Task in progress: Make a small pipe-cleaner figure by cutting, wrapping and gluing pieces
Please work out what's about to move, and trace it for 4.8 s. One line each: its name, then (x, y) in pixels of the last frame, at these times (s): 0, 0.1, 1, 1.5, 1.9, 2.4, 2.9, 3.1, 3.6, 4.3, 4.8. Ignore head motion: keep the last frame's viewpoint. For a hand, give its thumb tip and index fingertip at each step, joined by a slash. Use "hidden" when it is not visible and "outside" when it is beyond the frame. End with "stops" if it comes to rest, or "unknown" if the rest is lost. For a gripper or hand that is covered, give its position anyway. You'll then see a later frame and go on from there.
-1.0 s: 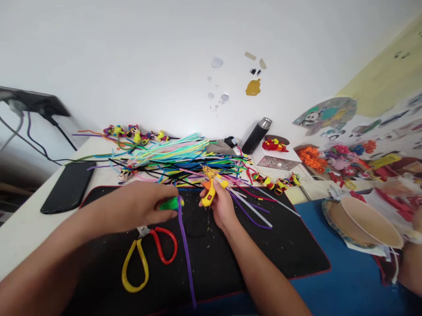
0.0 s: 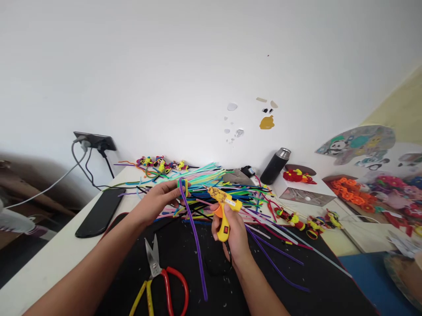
yellow hot glue gun: (224, 209) (225, 210) (220, 216) stops
multicolored pipe-cleaner figure with long purple stem: (183, 187) (184, 189) (189, 192) stops
left hand: (188, 188)/(191, 191) (192, 192)/(192, 194) (197, 199)/(196, 199) stops
right hand: (226, 203)/(211, 210) (227, 204)/(212, 213) (218, 212)/(203, 224) (215, 214)/(206, 230) (213, 216)/(206, 231) (213, 216)/(207, 231) (212, 216)/(208, 233) (211, 217)/(209, 233) (211, 217)/(209, 234) (212, 217)/(210, 234) (213, 215)/(209, 231)

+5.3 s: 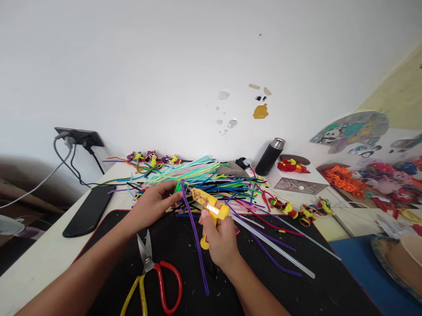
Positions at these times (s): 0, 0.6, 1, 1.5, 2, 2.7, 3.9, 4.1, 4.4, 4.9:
yellow hot glue gun: (210, 210) (197, 215) (190, 228) (192, 234) (197, 233) (190, 240) stops
multicolored pipe-cleaner figure with long purple stem: (181, 187) (154, 169) (152, 171) (164, 181) (171, 185) (181, 198) (179, 198) stops
left hand: (188, 193)/(187, 195) (160, 174)/(164, 174) (157, 176)/(166, 176) (169, 188)/(179, 184) (174, 191)/(176, 194) (184, 204)/(190, 196) (184, 201)/(192, 184) (185, 201)/(193, 190) (184, 197)/(191, 190) (184, 199)/(190, 197)
right hand: (203, 209)/(200, 224) (188, 218)/(192, 232) (178, 226)/(175, 242) (186, 231)/(187, 249) (196, 239)/(206, 256) (178, 219)/(181, 230) (176, 220)/(180, 237) (177, 220)/(180, 237) (177, 218)/(180, 236) (182, 218)/(186, 235)

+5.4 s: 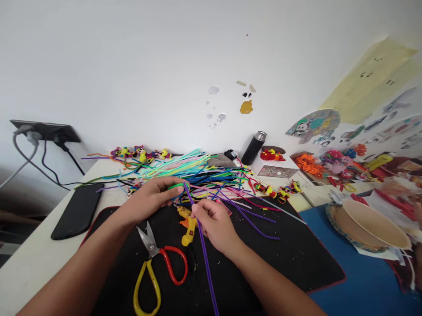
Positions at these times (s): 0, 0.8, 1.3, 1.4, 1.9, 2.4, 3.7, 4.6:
multicolored pipe-cleaner figure with long purple stem: (180, 187) (182, 193) (186, 199) (186, 199) (190, 201) (190, 200) (193, 202) (196, 205)
left hand: (187, 187)/(188, 186) (186, 189)/(190, 188) (191, 193)/(197, 192) (192, 193)/(197, 193) (196, 194)/(195, 206) (195, 193)/(191, 205) (197, 196)/(209, 192) (203, 205)/(206, 204)
right hand: (191, 204)/(194, 219) (196, 201)/(199, 217) (199, 200)/(201, 215) (199, 200)/(202, 215) (201, 200)/(202, 213) (204, 200)/(205, 214) (205, 200)/(205, 213) (207, 201)/(203, 207)

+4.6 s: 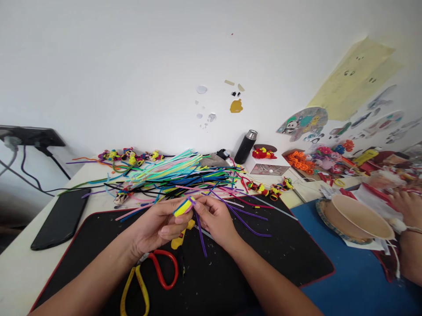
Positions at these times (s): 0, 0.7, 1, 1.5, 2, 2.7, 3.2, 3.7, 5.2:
left hand: (190, 207)/(193, 205) (193, 205)/(190, 210) (193, 199)/(193, 206) (192, 195)/(189, 199) (202, 208)/(198, 201) (197, 208)/(192, 208) (195, 210)/(191, 210) (200, 218)/(190, 213) (195, 206)/(182, 222)
right hand: (194, 202)/(192, 209) (195, 202)/(190, 202) (196, 201)/(193, 205) (196, 199)/(193, 202) (198, 198)/(196, 204) (194, 201)/(194, 208) (191, 204)/(194, 211) (191, 206)/(192, 213) (190, 209)/(195, 219)

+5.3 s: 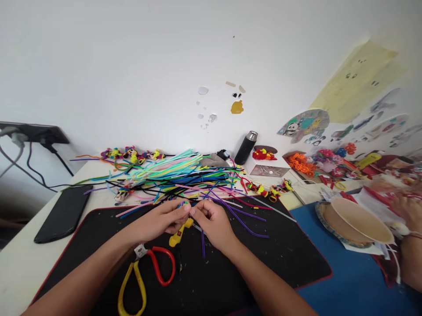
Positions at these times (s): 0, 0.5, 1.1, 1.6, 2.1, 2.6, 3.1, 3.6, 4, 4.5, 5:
multicolored pipe-cleaner figure with long purple stem: (184, 205) (183, 205) (184, 208) (183, 209) (184, 204) (186, 208) (183, 207) (184, 205) (185, 205) (188, 208) (188, 213)
left hand: (194, 205)/(181, 219) (194, 205)/(189, 211) (198, 215)/(199, 200) (196, 220)/(200, 207) (192, 210)/(181, 214) (193, 216)/(184, 215) (190, 212)/(180, 217) (194, 208)/(180, 219) (194, 207)/(178, 219) (194, 213)/(180, 226) (191, 211)/(180, 227)

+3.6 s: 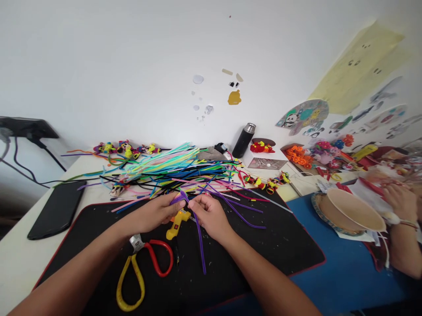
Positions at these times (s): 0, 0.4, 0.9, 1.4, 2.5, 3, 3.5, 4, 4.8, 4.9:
left hand: (190, 202)/(177, 212) (190, 201)/(174, 213) (189, 206)/(176, 219) (186, 205)/(176, 221) (184, 207)/(179, 208) (175, 208)/(178, 208) (179, 201)/(182, 200) (190, 201)/(184, 212) (171, 202)/(173, 203) (168, 202)/(171, 201)
right hand: (187, 201)/(191, 208) (187, 200)/(191, 209) (188, 202)/(192, 211) (189, 203)/(187, 206) (186, 197)/(187, 201) (185, 201)/(186, 203) (190, 198)/(189, 204) (195, 195)/(192, 196) (167, 207)/(167, 211) (169, 206)/(171, 214)

